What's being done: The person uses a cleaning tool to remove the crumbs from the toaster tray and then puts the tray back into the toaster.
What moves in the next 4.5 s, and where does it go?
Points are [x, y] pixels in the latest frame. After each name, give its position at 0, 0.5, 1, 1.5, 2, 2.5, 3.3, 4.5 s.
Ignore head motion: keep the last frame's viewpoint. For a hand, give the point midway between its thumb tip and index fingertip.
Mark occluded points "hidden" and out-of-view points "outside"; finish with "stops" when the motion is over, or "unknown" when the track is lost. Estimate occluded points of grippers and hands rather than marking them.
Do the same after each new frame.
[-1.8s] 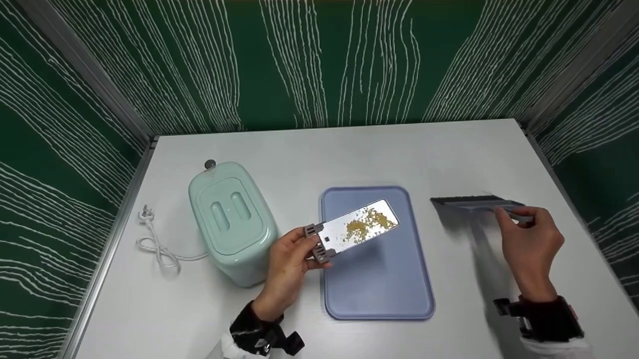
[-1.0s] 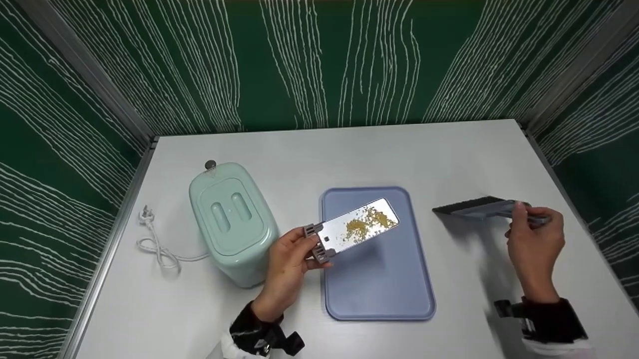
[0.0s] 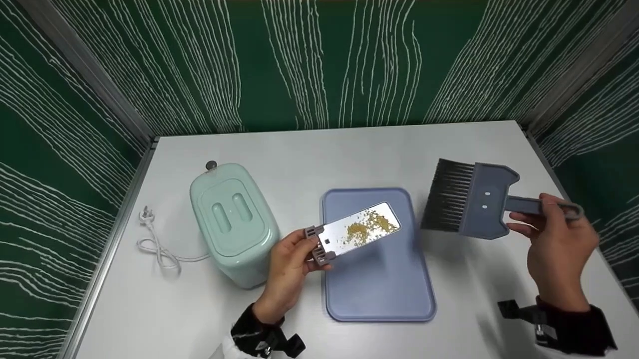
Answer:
metal crumb tray: [355, 231] [355, 232] [347, 237] [336, 242] [336, 242] [337, 241] [335, 241] [328, 245]
blue hand brush: [484, 200] [462, 213] [427, 219] [408, 226] [404, 228] [406, 228] [402, 231] [389, 239]
right hand: [553, 195] [535, 196] [496, 199] [474, 202] [469, 203] [470, 202] [468, 204] [449, 212]

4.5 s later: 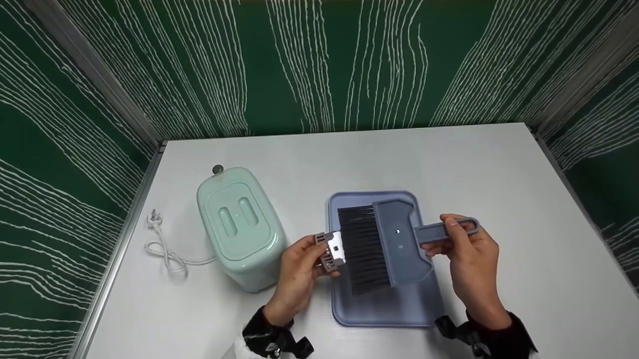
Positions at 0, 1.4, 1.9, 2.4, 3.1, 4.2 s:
metal crumb tray: [333, 249] [342, 248] [343, 246] [346, 245] [350, 244] [355, 241]
blue hand brush: [395, 243] [407, 241] [414, 239] [418, 237] [429, 234] [443, 230]
right hand: [456, 217] [469, 215] [476, 213] [480, 211] [492, 209] [509, 207]

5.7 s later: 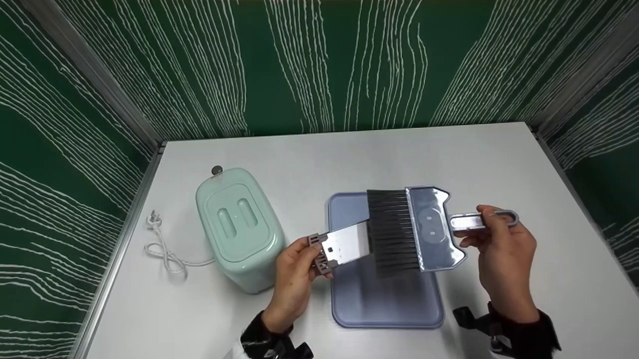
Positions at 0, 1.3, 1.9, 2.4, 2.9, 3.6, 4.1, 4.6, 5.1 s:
metal crumb tray: [346, 245] [323, 254] [333, 250] [338, 246] [338, 245] [344, 243] [348, 241] stops
blue hand brush: [427, 228] [384, 247] [396, 243] [408, 238] [412, 236] [425, 233] [436, 230] [443, 230] [451, 228]
right hand: [493, 208] [445, 220] [458, 215] [472, 211] [476, 211] [489, 207] [503, 206] [512, 205] [522, 204]

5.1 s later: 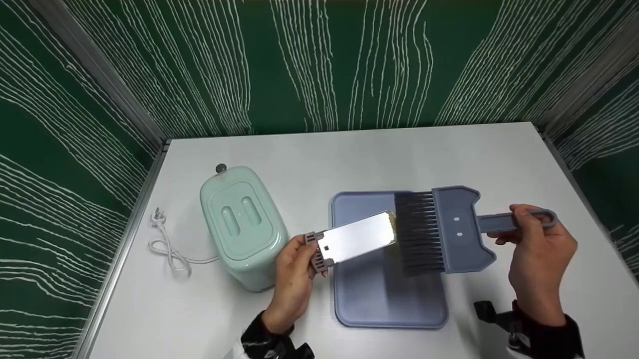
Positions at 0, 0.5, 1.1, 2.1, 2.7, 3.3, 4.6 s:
metal crumb tray: [353, 240] [345, 242] [321, 252] [321, 254] [324, 254] [332, 251] [353, 242]
blue hand brush: [455, 229] [432, 232] [385, 254] [383, 254] [387, 254] [398, 253] [445, 238]
right hand: [527, 206] [504, 211] [449, 226] [445, 228] [449, 228] [461, 225] [515, 212]

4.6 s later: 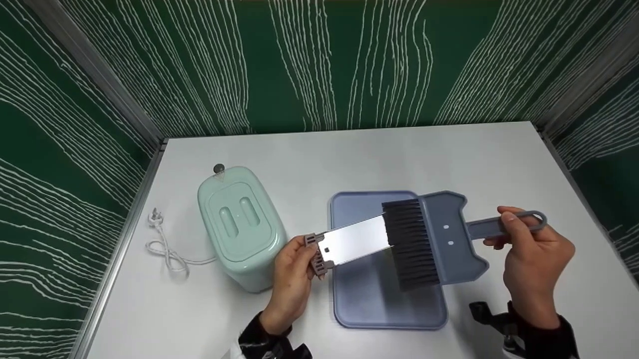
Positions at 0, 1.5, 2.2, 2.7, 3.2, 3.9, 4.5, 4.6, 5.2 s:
metal crumb tray: [352, 242] [331, 249] [317, 254] [325, 251] [336, 247] [348, 242] stops
blue hand brush: [445, 238] [403, 244] [381, 257] [393, 254] [411, 247] [441, 238] [449, 236] [450, 236] [456, 235]
right hand: [516, 213] [471, 220] [445, 234] [456, 225] [478, 222] [510, 212] [522, 210] [522, 211] [530, 214]

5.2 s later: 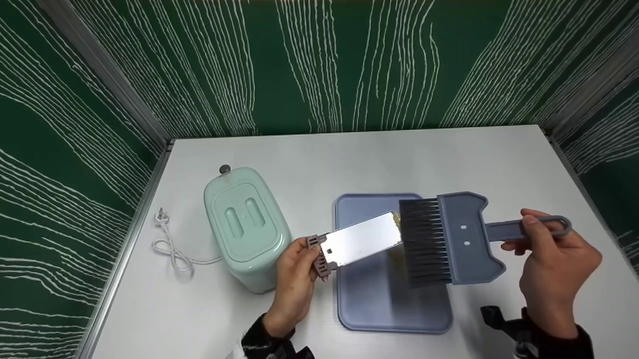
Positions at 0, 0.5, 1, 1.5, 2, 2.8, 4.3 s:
metal crumb tray: [357, 241] [356, 241] [334, 249] [325, 253] [332, 252] [345, 247] [356, 241]
blue hand brush: [462, 238] [460, 236] [411, 248] [392, 256] [403, 252] [427, 244] [456, 240]
right hand: [538, 218] [536, 220] [484, 224] [458, 232] [470, 225] [496, 219] [529, 216]

